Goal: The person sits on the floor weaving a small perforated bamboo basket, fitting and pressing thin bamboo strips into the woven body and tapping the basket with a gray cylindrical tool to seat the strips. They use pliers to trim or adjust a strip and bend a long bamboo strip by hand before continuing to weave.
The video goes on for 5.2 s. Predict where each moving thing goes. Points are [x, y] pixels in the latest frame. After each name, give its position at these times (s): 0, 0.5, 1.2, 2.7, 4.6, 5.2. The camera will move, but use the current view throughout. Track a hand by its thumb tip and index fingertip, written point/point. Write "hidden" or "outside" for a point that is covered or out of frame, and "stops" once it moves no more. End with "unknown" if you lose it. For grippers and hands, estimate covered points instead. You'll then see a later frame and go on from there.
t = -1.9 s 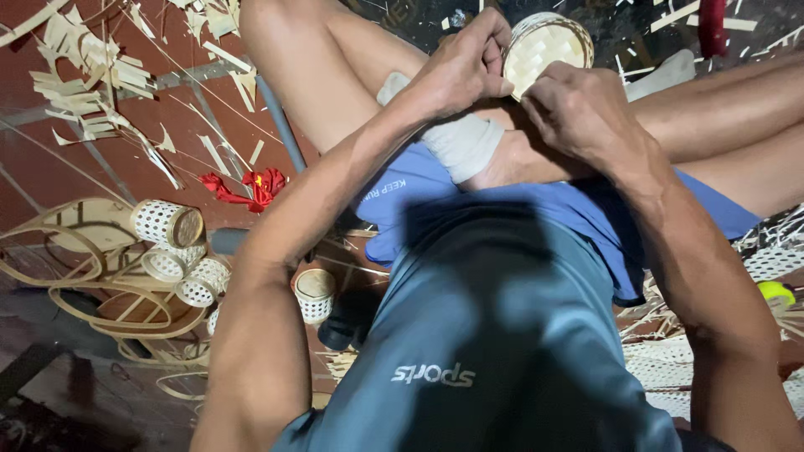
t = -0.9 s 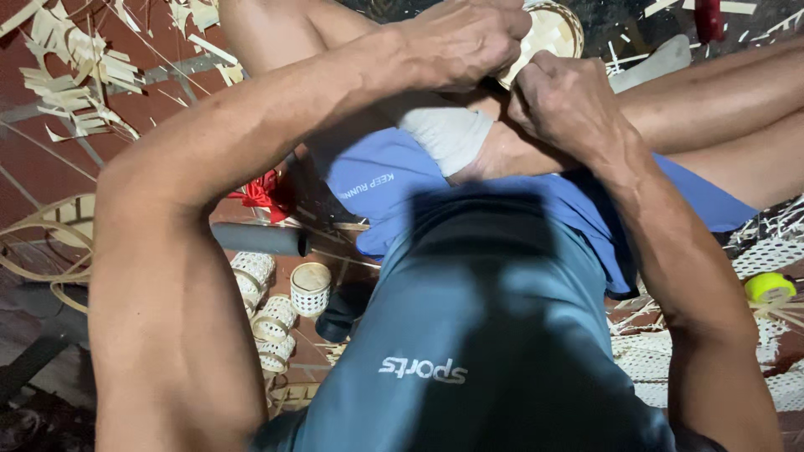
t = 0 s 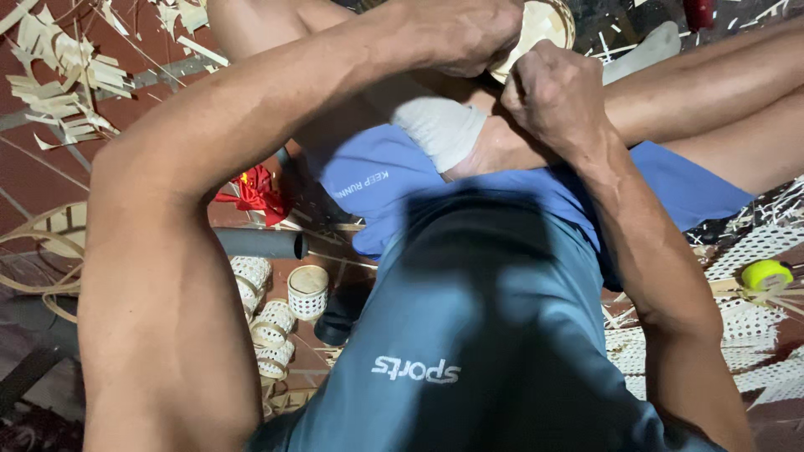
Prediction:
small perforated bamboo basket: [535, 30] [548, 28] [538, 16] [535, 11] outside outside
left hand: [489, 53]/[488, 48] [498, 51]/[507, 42] [503, 75]/[501, 63] [473, 8]/outside [541, 21]/outside outside
right hand: [517, 75]/[531, 82] [531, 94]/[530, 86] [554, 67]/[572, 59] outside unknown

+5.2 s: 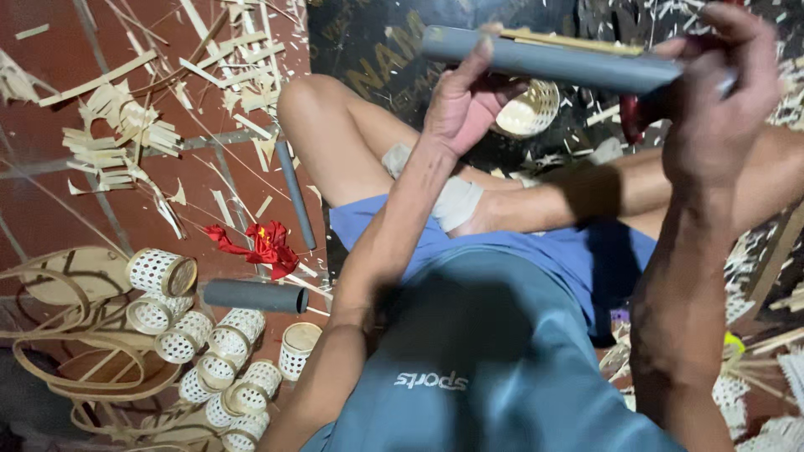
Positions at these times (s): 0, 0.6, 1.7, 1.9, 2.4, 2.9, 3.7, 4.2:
small perforated bamboo basket: [526, 107] [527, 109] [544, 107] [546, 108] [545, 125] [543, 125] [539, 119] [530, 135]
gray pipe tool with bamboo strip: [578, 63] [612, 115] [584, 113] [595, 111] [616, 140] [578, 115] [578, 118] [598, 158]
left hand: [477, 45]/[496, 27] [506, 101]/[505, 75] [516, 100]/[516, 76] [521, 99]/[521, 77] [537, 95]/[542, 77] [517, 119]/[517, 96] [512, 104]/[513, 83] [508, 115]/[516, 96]
right hand: [698, 55]/[691, 29] [644, 122]/[656, 125] [604, 102]/[618, 110] [610, 118]/[630, 113] [634, 155]/[659, 158] [594, 135]/[609, 142] [599, 112]/[612, 122] [616, 181]/[642, 190]

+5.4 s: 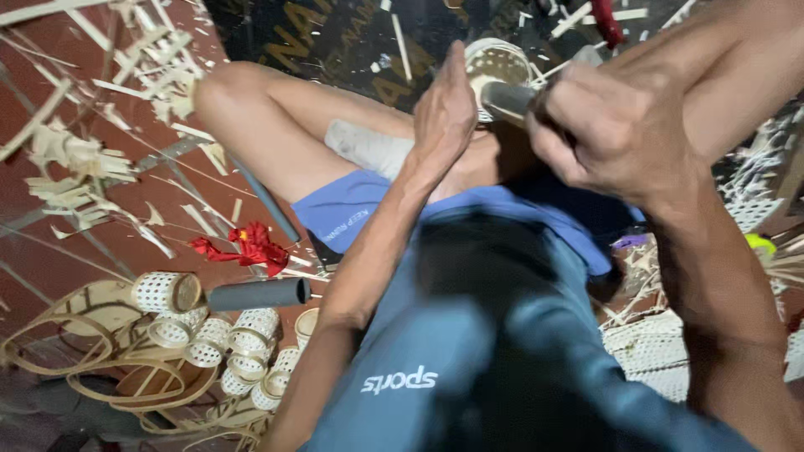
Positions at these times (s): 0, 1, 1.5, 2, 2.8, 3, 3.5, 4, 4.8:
small perforated bamboo basket: [496, 78] [510, 78] [478, 99] [481, 97] [485, 89] [486, 86] [491, 89] [494, 89] [501, 86]
gray pipe tool with bamboo strip: [518, 103] [545, 127] [528, 113] [466, 136] [470, 140] [455, 137] [486, 120] [459, 117] [509, 119]
left hand: [460, 86]/[451, 45] [474, 81]/[487, 33] [469, 72]/[488, 31] [457, 80]/[470, 49] [451, 86]/[463, 42] [452, 89]/[464, 40] [476, 70]/[491, 39] [464, 84]/[466, 50] [478, 73]/[489, 33]
right hand: [523, 122]/[550, 124] [557, 135]/[580, 138] [560, 118]/[573, 121] [485, 132]/[507, 137] [510, 143]/[533, 145] [482, 142]/[507, 141] [537, 117]/[547, 116] [499, 115]/[528, 116] [565, 115]/[585, 116]

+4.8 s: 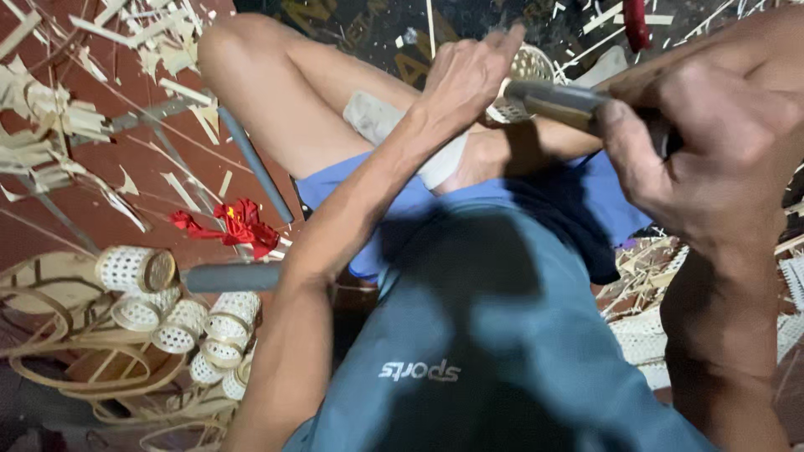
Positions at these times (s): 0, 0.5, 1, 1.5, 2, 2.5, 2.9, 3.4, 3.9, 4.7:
small perforated bamboo basket: [520, 83] [530, 78] [518, 79] [505, 64] [400, 7] [390, 51] [385, 64] [339, 45] outside outside
gray pipe tool with bamboo strip: [578, 108] [546, 92] [616, 100] [691, 65] outside outside stops
left hand: [499, 66]/[515, 27] [506, 59]/[515, 34] [497, 65]/[489, 27] [473, 38]/[476, 33] [404, 4]/outside [363, 37]/[373, 10] [341, 53]/[346, 22] [322, 37]/[321, 4] outside outside
right hand: [612, 113]/[632, 116] [580, 100]/[595, 108] [686, 139]/[688, 121] [687, 99]/[723, 81] outside [542, 66]/[543, 57] [446, 33]/[459, 16] [509, 66]/[522, 66] outside outside

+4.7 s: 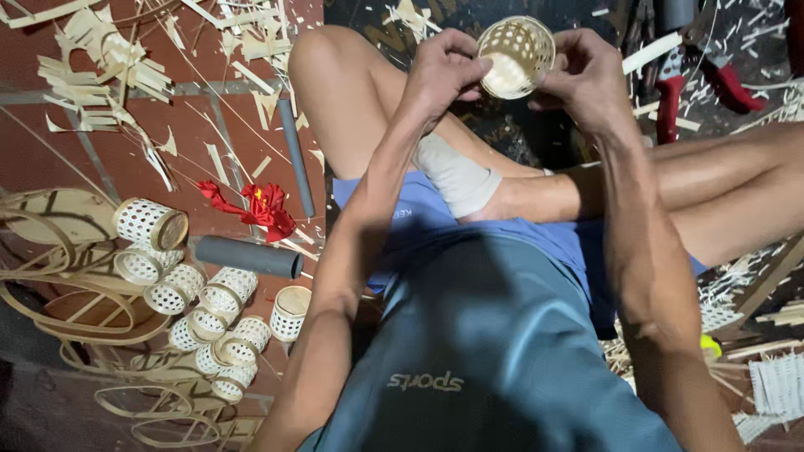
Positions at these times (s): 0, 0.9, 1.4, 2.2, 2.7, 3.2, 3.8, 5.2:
small perforated bamboo basket: [515, 56] [535, 77] [527, 79] [528, 80] [530, 79] [526, 82] [527, 97] hidden
left hand: [488, 57]/[479, 51] [523, 46]/[537, 18] [506, 51]/[519, 20] [536, 43]/[513, 44] [541, 35]/[521, 38] [496, 84]/[485, 68] [505, 95]/[491, 69] unknown
right hand: [537, 63]/[546, 45] [546, 49]/[560, 31] [555, 56]/[564, 41] [536, 43]/[543, 28] [536, 24]/[545, 35] [586, 71]/[582, 74] [565, 90]/[584, 72] outside

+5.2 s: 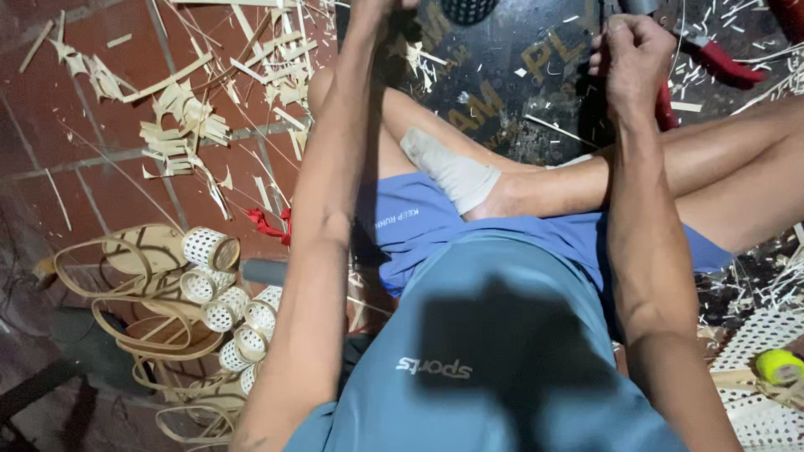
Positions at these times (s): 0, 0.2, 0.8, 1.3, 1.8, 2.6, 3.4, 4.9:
small perforated bamboo basket: hidden hidden hidden [520, 55] [528, 104] [525, 109] [525, 111] [518, 94]
right hand: outside [567, 0]/[558, 5] unknown

